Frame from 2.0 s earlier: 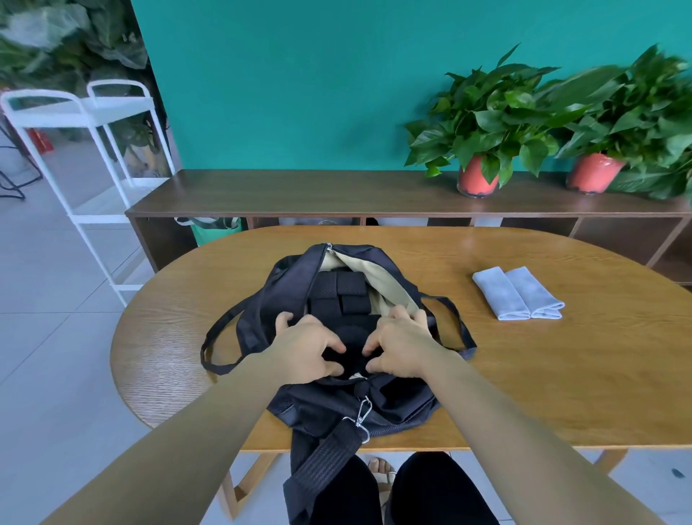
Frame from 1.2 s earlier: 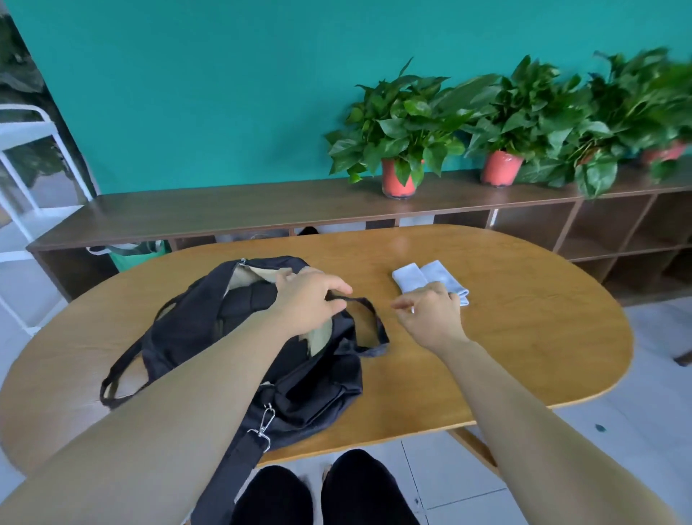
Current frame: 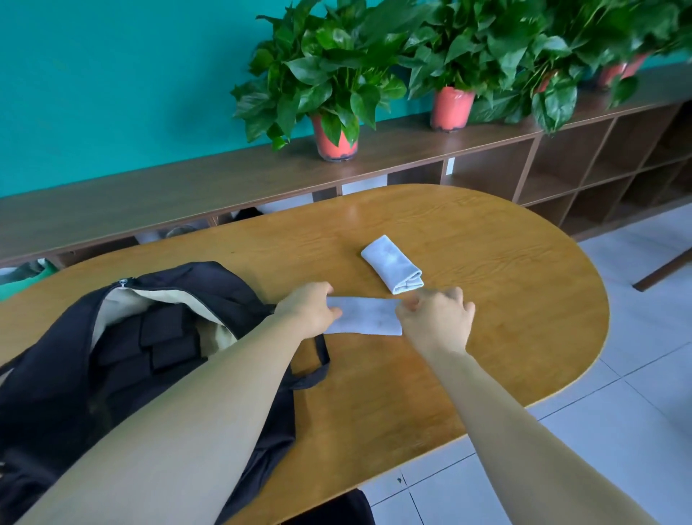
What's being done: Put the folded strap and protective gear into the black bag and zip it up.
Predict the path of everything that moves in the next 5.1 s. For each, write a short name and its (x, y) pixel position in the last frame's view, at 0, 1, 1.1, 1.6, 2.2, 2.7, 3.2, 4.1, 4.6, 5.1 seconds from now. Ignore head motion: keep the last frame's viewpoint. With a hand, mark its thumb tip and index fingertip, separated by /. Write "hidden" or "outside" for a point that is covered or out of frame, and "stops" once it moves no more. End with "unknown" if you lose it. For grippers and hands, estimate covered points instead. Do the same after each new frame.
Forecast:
folded light gray protective sleeve: (363, 316) (341, 310) (316, 306) (145, 373) (151, 388) (148, 394) (144, 390) stops
folded light gray protective sleeve: (391, 264) (391, 264) (391, 264) (391, 264) (391, 264) (391, 264) (391, 264) (386, 259) (373, 300) (374, 355)
left hand: (339, 305)/(327, 285) (315, 307)/(305, 284) (284, 303)/(279, 294) (91, 392)/(102, 371) (104, 391)/(95, 377) (96, 410)/(145, 397) (158, 336)/(188, 322) (340, 269)/(354, 259) (340, 289)/(359, 286) (340, 329)/(354, 336)
right hand: (409, 303)/(406, 308) (377, 309)/(385, 300) (358, 303)/(363, 288) (210, 346)/(200, 326) (208, 349)/(206, 338) (180, 382)/(182, 386) (246, 321)/(235, 318) (394, 275)/(394, 278) (409, 301)/(384, 298) (408, 338)/(386, 342)

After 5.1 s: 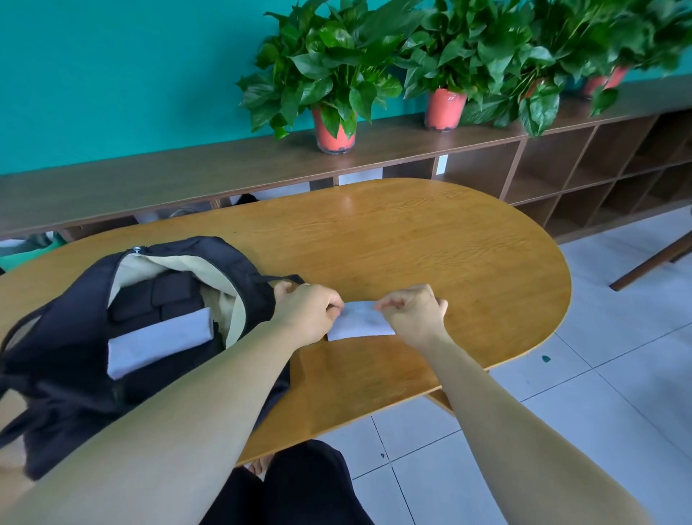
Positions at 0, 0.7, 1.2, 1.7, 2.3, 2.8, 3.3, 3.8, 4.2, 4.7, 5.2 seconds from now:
black duffel bag: (146, 352) (146, 352) (146, 352) (146, 352) (146, 352) (146, 352) (146, 352) (146, 352) (146, 352) (146, 369) (129, 377)
folded light gray protective sleeve: (361, 320) (365, 320) (350, 303) (199, 312) (150, 373) (160, 375) (144, 382) (136, 392) (103, 398) (97, 403) (114, 391)
left hand: (332, 297)/(344, 304) (336, 315)/(332, 309) (324, 294)/(322, 283) (170, 307)/(158, 309) (132, 376)/(108, 367) (136, 365)/(130, 376) (147, 381)/(155, 360) (139, 391)/(156, 374) (121, 390)/(107, 385) (101, 419)/(99, 404) (88, 406)/(85, 403)
right hand: (392, 307)/(372, 309) (403, 312)/(399, 317) (391, 291)/(393, 295) (258, 280)/(261, 288) (222, 324)/(217, 330) (223, 345)/(230, 337) (201, 344)/(210, 341) (180, 371)/(176, 360) (141, 374)/(142, 341) (136, 393)/(133, 381) (149, 388)/(139, 372)

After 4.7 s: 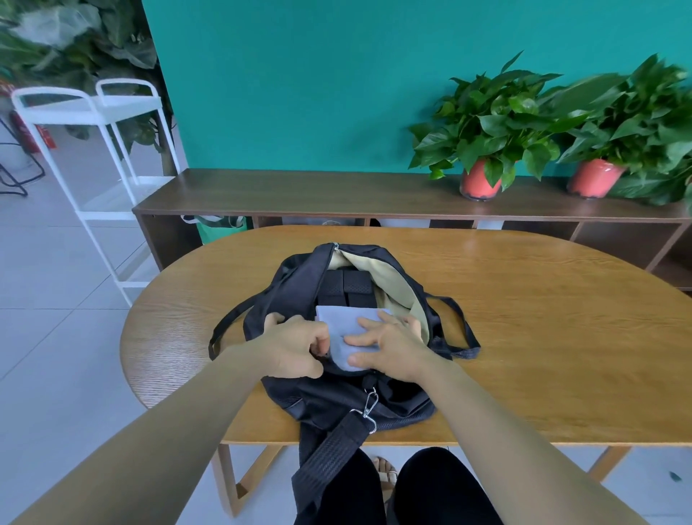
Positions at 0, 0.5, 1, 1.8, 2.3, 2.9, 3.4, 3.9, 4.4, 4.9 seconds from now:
black duffel bag: (346, 339) (347, 340) (342, 342) (343, 340) (351, 338) (357, 334) (358, 334) (361, 340) (385, 324) (388, 323)
folded light gray protective sleeve: (348, 350) (357, 345) (426, 291) stops
left hand: (315, 366)/(322, 354) (322, 352)/(330, 348) (297, 284)/(313, 273) (298, 289)/(312, 261) (386, 316)/(378, 292) (393, 341)/(383, 306) (329, 276)/(336, 255) (318, 280)/(313, 280) (336, 281)/(333, 294) (318, 269)/(341, 260)
right hand: (348, 354)/(339, 345) (352, 355)/(340, 340) (340, 327)/(338, 283) (344, 328)/(334, 295) (418, 319)/(429, 323) (429, 309)/(440, 319) (367, 328)/(409, 283) (410, 372)/(404, 360) (468, 317)/(452, 307) (473, 323)/(452, 306)

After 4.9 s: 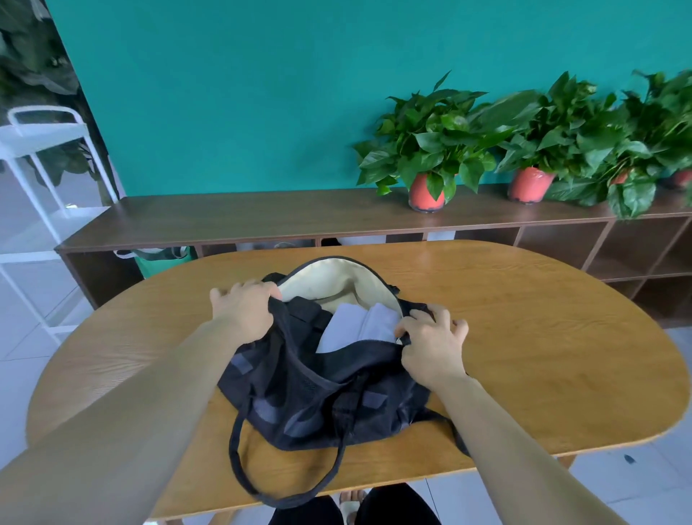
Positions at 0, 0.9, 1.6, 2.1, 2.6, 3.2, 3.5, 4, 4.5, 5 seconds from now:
black duffel bag: (330, 357) (315, 358) (308, 362) (303, 366) (294, 363) (296, 360) (296, 359) (299, 360) (299, 361) (312, 364)
left hand: (255, 305)/(281, 291) (217, 324)/(216, 329) unknown
right hand: (418, 346)/(397, 329) (427, 313)/(417, 315) (338, 294)/(323, 290) (256, 336)/(246, 341) (219, 295)/(227, 299) (203, 303)/(213, 302) (218, 292)/(213, 303) (227, 295)/(219, 302) (274, 292)/(267, 298) (283, 298)/(271, 301)

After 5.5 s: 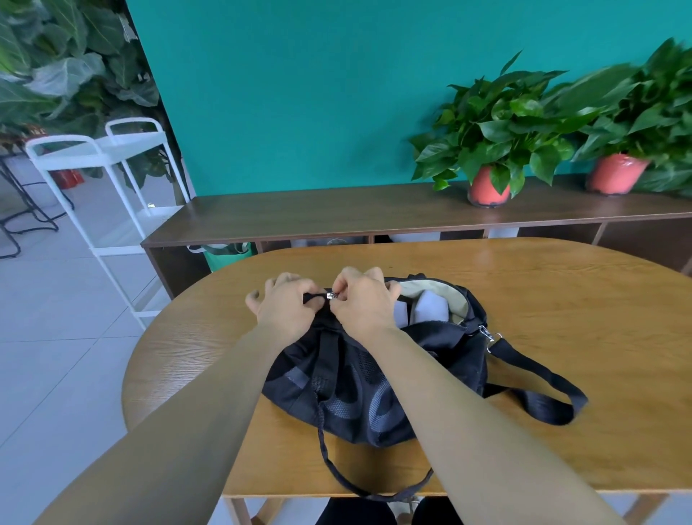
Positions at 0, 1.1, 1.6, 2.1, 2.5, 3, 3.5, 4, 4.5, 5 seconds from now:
black duffel bag: (370, 360) (367, 357) (373, 354) (373, 353) (359, 353) (361, 342) (361, 356) (358, 333) (346, 273) (321, 178)
left hand: (321, 293)/(323, 292) (347, 300)/(355, 287) (355, 294)/(361, 297) (344, 290)/(359, 291) (279, 306)/(305, 292) (261, 281)/(272, 283) (290, 300)/(303, 279) (309, 274)/(302, 278) (300, 230)/(294, 227) (268, 130)/(267, 131)
right hand: (339, 295)/(335, 289) (430, 302)/(421, 286) (470, 309)/(463, 292) (459, 320)/(458, 295) (463, 323)/(454, 313) (478, 278)/(465, 270) (447, 307)/(439, 281) (443, 266)/(443, 273) (419, 214)/(415, 220) (398, 106)/(394, 116)

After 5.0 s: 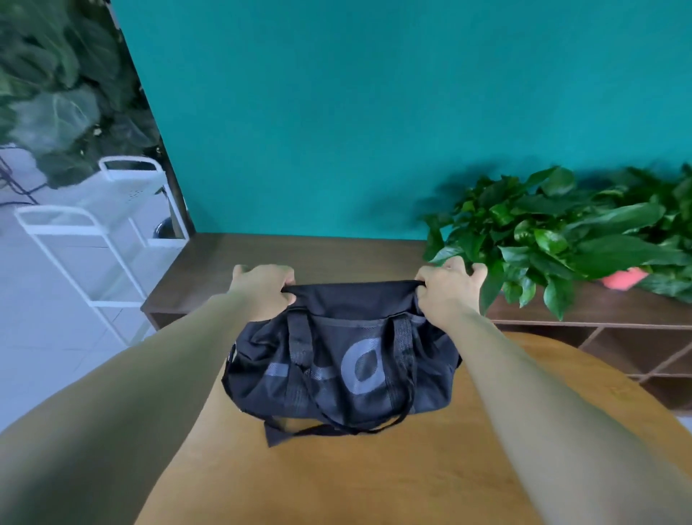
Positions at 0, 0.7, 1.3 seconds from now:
black duffel bag: (343, 354) (341, 216) (335, 251)
left hand: (291, 288)/(289, 286) (291, 162)/(288, 162) (297, 209)/(297, 210)
right hand: (428, 282)/(421, 282) (412, 158)/(406, 166) (387, 215)/(383, 216)

